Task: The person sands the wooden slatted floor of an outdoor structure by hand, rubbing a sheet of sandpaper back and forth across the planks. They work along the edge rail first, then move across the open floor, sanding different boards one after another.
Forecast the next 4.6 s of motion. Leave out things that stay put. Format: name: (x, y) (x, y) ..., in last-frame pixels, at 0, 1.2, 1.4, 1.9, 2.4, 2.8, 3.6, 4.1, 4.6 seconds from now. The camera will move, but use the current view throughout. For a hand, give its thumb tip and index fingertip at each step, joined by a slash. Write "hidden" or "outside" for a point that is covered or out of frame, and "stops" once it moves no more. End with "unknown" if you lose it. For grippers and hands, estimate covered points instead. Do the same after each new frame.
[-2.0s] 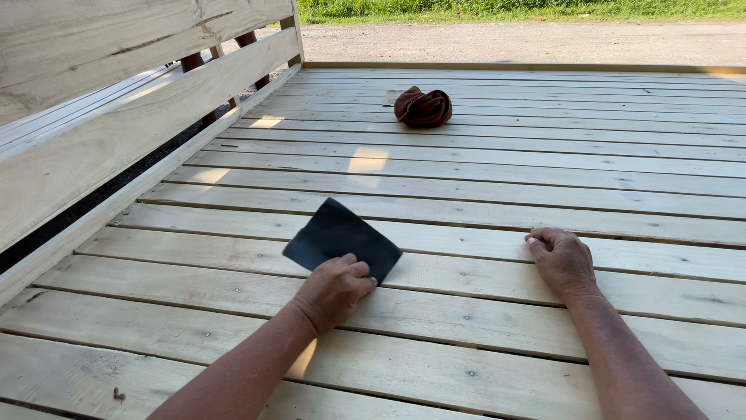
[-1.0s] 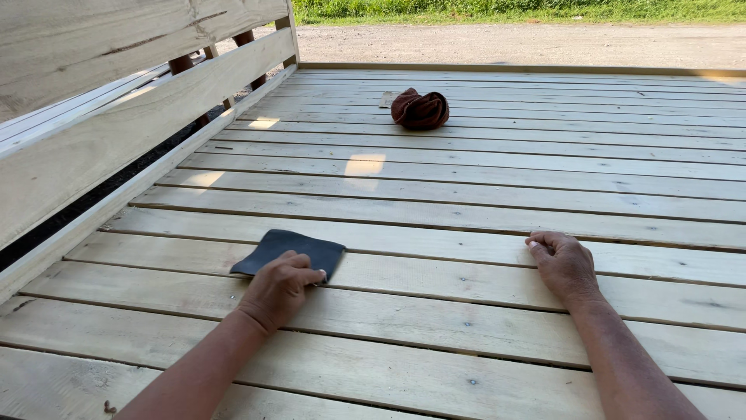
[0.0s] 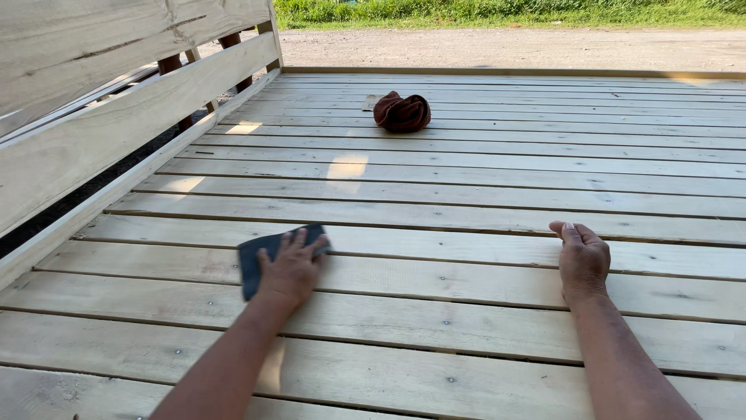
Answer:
dark gray sandpaper sheet: (281, 258) (438, 251) (287, 239) (479, 239) (427, 238) (439, 220) (465, 243) (376, 226) (399, 216)
left hand: (327, 252)/(327, 234) (470, 265)/(483, 243) (330, 235)/(331, 216) (510, 258)/(523, 229) (461, 250)/(465, 228) (477, 227)/(478, 207) (495, 262)/(501, 226) (405, 230)/(407, 212) (423, 225)/(424, 204)
right hand: (568, 223)/(551, 223) (551, 229)/(538, 233) (544, 229)/(534, 233) (541, 231)/(535, 227) (540, 234)/(532, 235) (539, 232)/(531, 233) (514, 248)/(513, 229) (435, 221)/(447, 206) (424, 235)/(444, 215)

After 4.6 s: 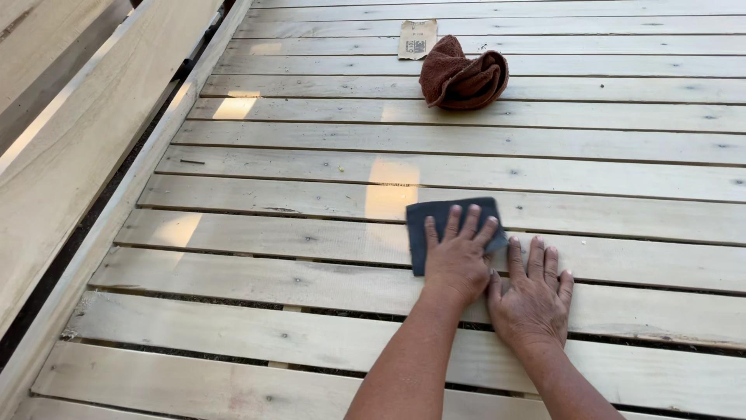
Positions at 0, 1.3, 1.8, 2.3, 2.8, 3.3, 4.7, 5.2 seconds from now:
dark gray sandpaper sheet: (455, 233) (446, 223) (393, 226) (248, 205) (214, 185) (206, 190) (351, 216) (210, 249)
left hand: (488, 253)/(490, 218) (475, 246)/(482, 216) (419, 242)/(419, 207) (285, 207)/(277, 179) (248, 191)/(244, 165) (241, 191)/(236, 168) (371, 230)/(373, 196) (252, 256)/(230, 222)
right hand: (491, 269)/(517, 235) (507, 291)/(529, 259) (469, 270)/(492, 242) (407, 231)/(445, 208) (411, 239)/(451, 215) (413, 241)/(451, 217) stops

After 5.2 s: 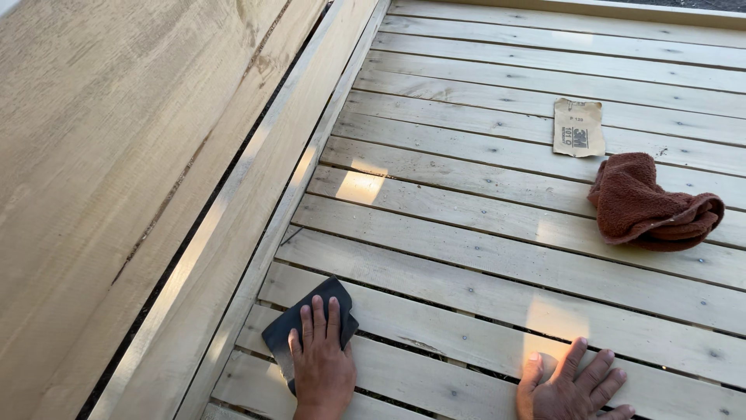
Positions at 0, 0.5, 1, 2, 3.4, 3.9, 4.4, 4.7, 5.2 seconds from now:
dark gray sandpaper sheet: (310, 328) (297, 328) (293, 352) (438, 330) (442, 308) (572, 346) (505, 343) (459, 326) (544, 363)
left hand: (352, 340)/(331, 298) (342, 329)/(310, 295) (337, 351)/(302, 316) (467, 353)/(457, 303) (469, 328)/(474, 289) (609, 372)/(605, 322) (539, 358)/(529, 315) (492, 340)/(490, 300) (576, 395)/(577, 347)
right hand: (536, 358)/(588, 342) (538, 357)/(588, 340) (538, 357)/(587, 339) (540, 358)/(587, 339) (551, 367)/(575, 334) (652, 418)/(701, 402) (644, 413)/(694, 396) stops

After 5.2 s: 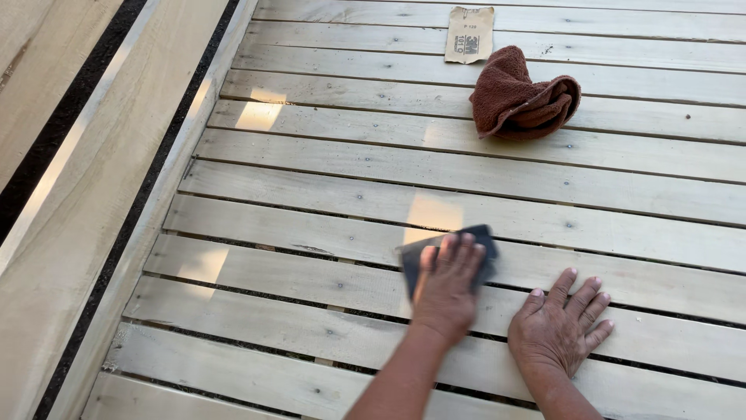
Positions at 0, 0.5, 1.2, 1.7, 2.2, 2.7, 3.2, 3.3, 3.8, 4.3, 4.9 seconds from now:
dark gray sandpaper sheet: (448, 262) (450, 279) (373, 301) (394, 318) (399, 324) (396, 316) (247, 291) (350, 309) (234, 280) (210, 256) (259, 239)
left hand: (475, 285)/(476, 244) (471, 307)/(479, 265) (389, 326)/(402, 288) (406, 348)/(423, 304) (411, 346)/(424, 305) (416, 327)/(415, 289) (284, 285)/(273, 254) (379, 319)/(375, 281) (272, 276)/(254, 243) (247, 245)/(231, 220) (271, 261)/(279, 246)
right hand: (536, 289)/(576, 270) (538, 290)/(579, 271) (537, 290)/(577, 269) (537, 286)/(578, 266) (534, 282)/(565, 258) (459, 293)/(489, 265) (446, 300)/(488, 277) (449, 300)/(491, 277) (450, 306)/(493, 282) (456, 311)/(497, 287) (455, 317)/(496, 293)

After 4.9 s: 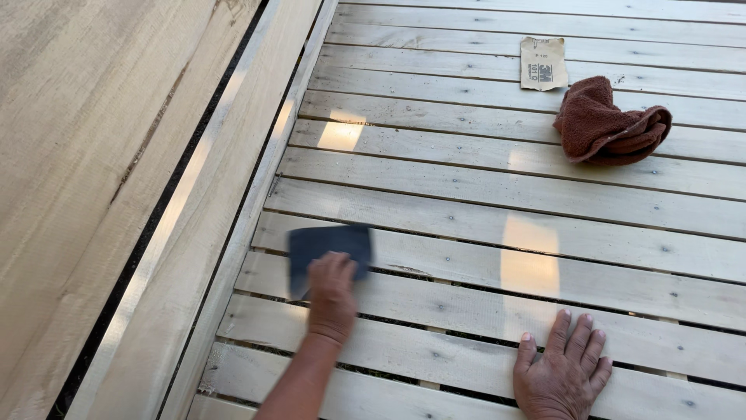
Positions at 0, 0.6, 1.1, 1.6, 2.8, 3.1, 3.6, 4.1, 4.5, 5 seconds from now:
dark gray sandpaper sheet: (330, 254) (359, 241) (367, 244) (326, 238) (294, 237) (338, 246) (339, 242) (361, 247) (288, 236) (408, 275)
left hand: (342, 278)/(350, 262) (367, 274)/(375, 276) (372, 276)/(378, 278) (331, 262)/(339, 263) (302, 267)/(315, 261) (348, 276)/(356, 277) (345, 271)/(356, 271) (369, 268)/(379, 274) (301, 268)/(313, 260) (424, 304)/(437, 277)

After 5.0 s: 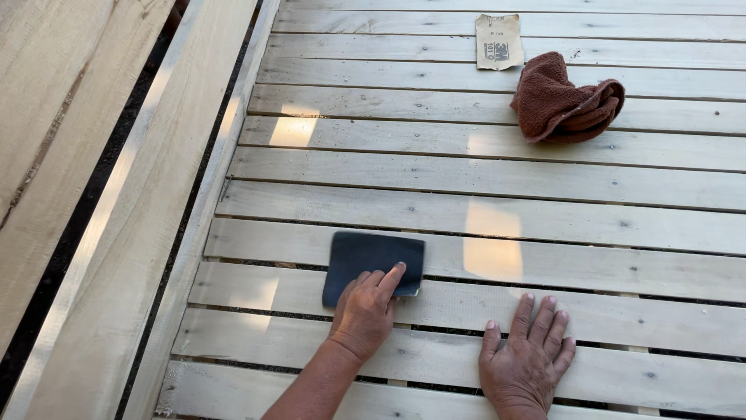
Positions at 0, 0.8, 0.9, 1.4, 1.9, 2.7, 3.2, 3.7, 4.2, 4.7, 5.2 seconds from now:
dark gray sandpaper sheet: (373, 267) (396, 235) (425, 235) (427, 244) (375, 241) (496, 237) (281, 228) (250, 222) (321, 234) (295, 231) (289, 230)
left hand: (392, 295)/(403, 267) (441, 250)/(437, 208) (470, 251)/(456, 205) (462, 251)/(448, 205) (406, 238)/(393, 202) (516, 256)/(523, 209) (320, 222)/(292, 193) (287, 217)/(265, 188) (353, 242)/(344, 205) (331, 236)/(317, 205) (319, 236)/(307, 205)
right hand: (492, 325)/(533, 296) (481, 324)/(524, 296) (475, 325)/(518, 298) (599, 299)/(638, 270) (588, 306)/(628, 277) (561, 293)/(603, 264) (488, 275)/(537, 251) (495, 280)/(540, 257) (497, 278)/(540, 252) (492, 279)/(538, 253) (491, 274)/(537, 251)

